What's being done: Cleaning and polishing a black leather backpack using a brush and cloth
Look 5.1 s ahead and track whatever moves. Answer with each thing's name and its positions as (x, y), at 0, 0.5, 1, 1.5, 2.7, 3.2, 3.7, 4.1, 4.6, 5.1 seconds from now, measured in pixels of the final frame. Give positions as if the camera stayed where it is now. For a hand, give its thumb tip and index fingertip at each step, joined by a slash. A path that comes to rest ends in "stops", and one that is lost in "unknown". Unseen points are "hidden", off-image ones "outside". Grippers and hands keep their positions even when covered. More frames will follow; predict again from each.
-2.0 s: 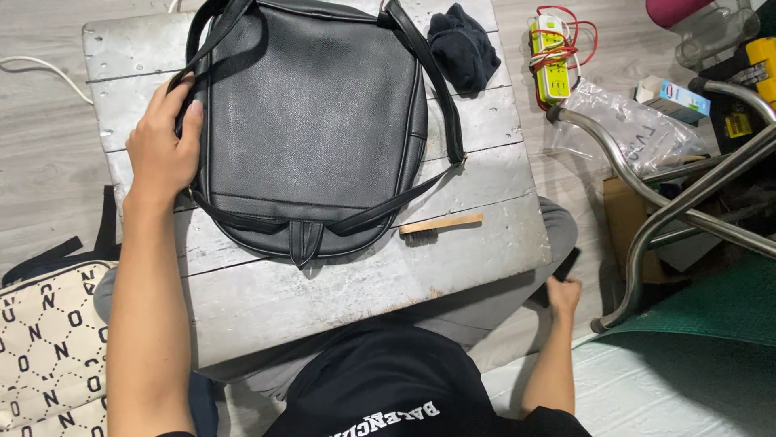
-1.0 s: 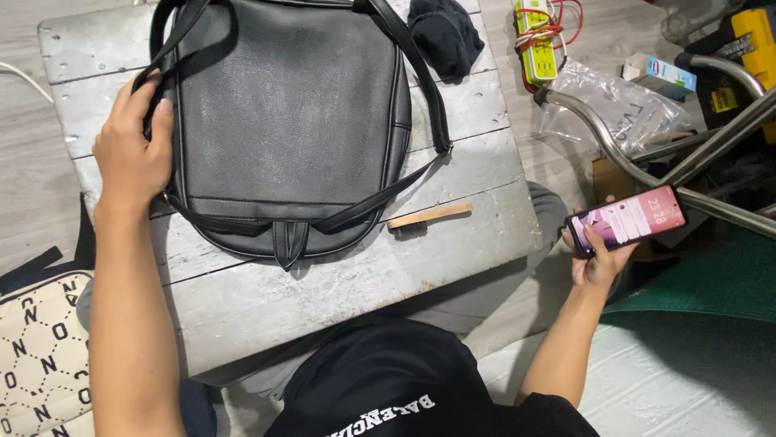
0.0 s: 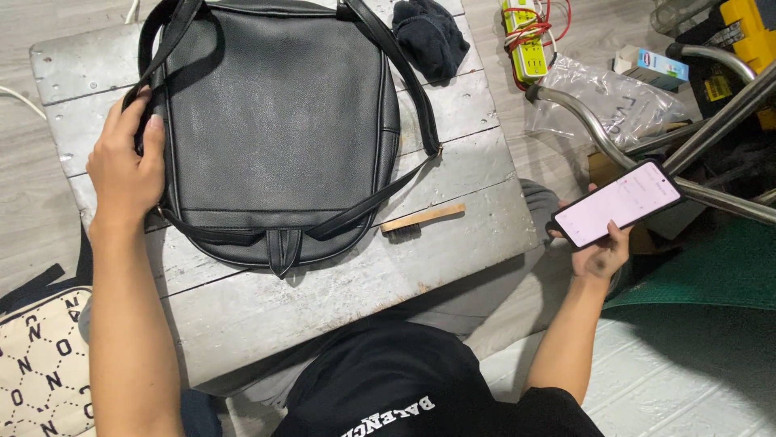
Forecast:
black leather backpack: (275, 131) (276, 132) (275, 136) (274, 139) (277, 142) (265, 140) (269, 145) (267, 142) (272, 133) (254, 119)
black smartphone: (617, 204) (621, 214) (556, 271) (555, 268) (536, 281) stops
wooden-handled brush: (421, 221) (421, 221) (421, 221) (421, 221) (429, 223) (461, 197) (465, 192) (466, 189) (479, 162) (463, 172)
left hand: (155, 122)/(147, 93) (153, 123)/(145, 94) (146, 129)/(137, 101) (149, 135)/(141, 108) (183, 147)/(136, 116) (357, 251)/(352, 209) (250, 149)/(250, 121) (164, 161)/(150, 132) (307, 250)/(322, 221) (263, 225)/(283, 203)
right hand: (609, 229)/(629, 188) (640, 238)/(627, 191) (568, 269)/(549, 264) (536, 277)/(556, 283) (438, 248)/(425, 207) (458, 214)/(465, 205) (463, 204)/(473, 203) (464, 205)/(475, 196) (474, 176)/(482, 178) (463, 179)/(473, 179)

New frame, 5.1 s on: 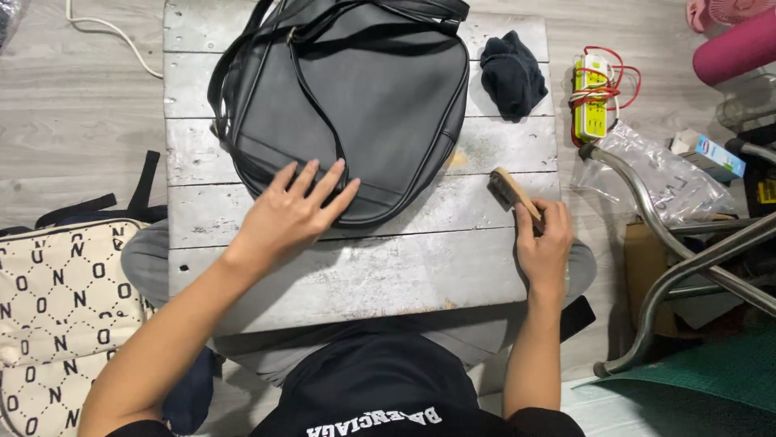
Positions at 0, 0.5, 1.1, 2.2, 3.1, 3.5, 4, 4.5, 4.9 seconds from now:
black leather backpack: (348, 100) (349, 120) (343, 120) (346, 111) (356, 110) stops
wooden-handled brush: (515, 198) (510, 196) (509, 192) (524, 191) (394, 145) (350, 201) (293, 176) (312, 164) (323, 193)
left hand: (327, 198)/(352, 182) (343, 219)/(364, 200) (347, 247)/(358, 204) (448, 223)/(488, 243) (268, 103)/(250, 65) (274, 103)/(273, 72) (254, 105)/(265, 90) (276, 111)/(271, 90) (277, 111)/(272, 93)
right hand: (520, 202)/(529, 205) (512, 206)/(519, 197) (513, 204)/(517, 194) (529, 207)/(537, 196) (402, 156)/(386, 130) (359, 207)/(345, 181) (312, 179)/(280, 151) (321, 180)/(296, 153) (337, 193)/(308, 169)

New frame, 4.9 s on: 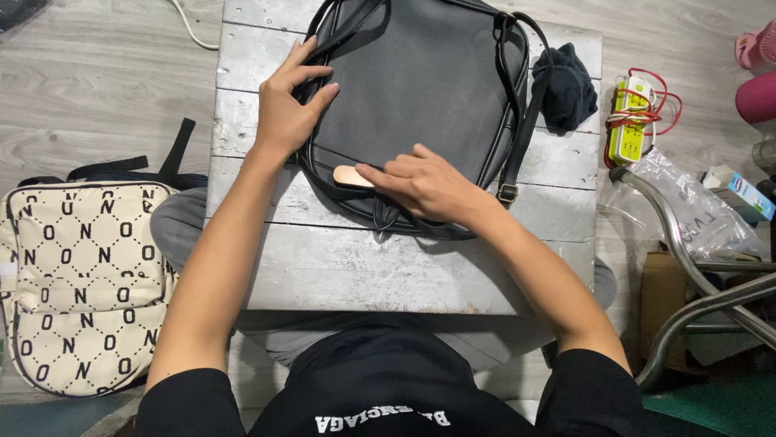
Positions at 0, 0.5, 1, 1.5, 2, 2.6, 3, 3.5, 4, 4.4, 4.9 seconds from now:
wooden-handled brush: (370, 180) (396, 186) (430, 191) (445, 198) (468, 208) (501, 192) (587, 163) (536, 178) stops
dark bunched cloth: (565, 89) (565, 89) (565, 89) (565, 89) (565, 89) (565, 89) (565, 89) (565, 89) (618, 78) (334, 145) (444, 181)
left hand: (333, 93)/(332, 74) (333, 93)/(332, 73) (332, 92)/(331, 74) (331, 89)/(332, 72) (333, 91)/(333, 72) (333, 91)/(334, 71) (321, 82)/(334, 70) (319, 72)/(320, 57) (327, 62)/(319, 59) (332, 77)/(326, 58) (329, 76)/(328, 59)
right hand: (382, 182)/(360, 154) (414, 186)/(387, 160) (428, 199)/(411, 169) (445, 203)/(423, 179) (468, 213)/(449, 189) (493, 205)/(476, 184) (568, 176)/(573, 155) (581, 138)/(601, 129) (604, 88)/(619, 53) (357, 160)/(332, 134) (471, 204)/(440, 189)

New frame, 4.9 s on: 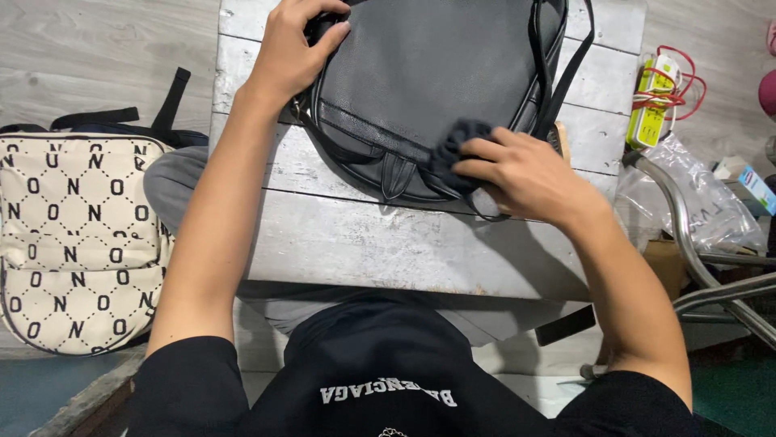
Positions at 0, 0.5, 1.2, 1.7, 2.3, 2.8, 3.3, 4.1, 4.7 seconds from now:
black leather backpack: (433, 75) (434, 67) (429, 70) (422, 66) (425, 63) (414, 78) (435, 85) (416, 53) (414, 53)
dark bunched cloth: (464, 155) (356, 103) (629, 124) (592, 74) (605, 75) stops
left hand: (345, 28)/(345, 7) (344, 26)/(347, 7) (341, 22)/(341, 6) (393, 232)/(428, 159) (382, 161)/(357, 136) (344, 189)/(326, 182) (434, 187)/(434, 150) (428, 104)/(391, 94) (425, 111)/(424, 84)
right hand: (489, 182)/(457, 164) (375, 116)/(350, 106) (610, 134)/(613, 104) (575, 92)/(611, 53) (479, 175)/(483, 167) (532, 159)/(529, 150) (416, 87)/(398, 65) (460, 190)/(467, 160) (443, 98)/(450, 85)

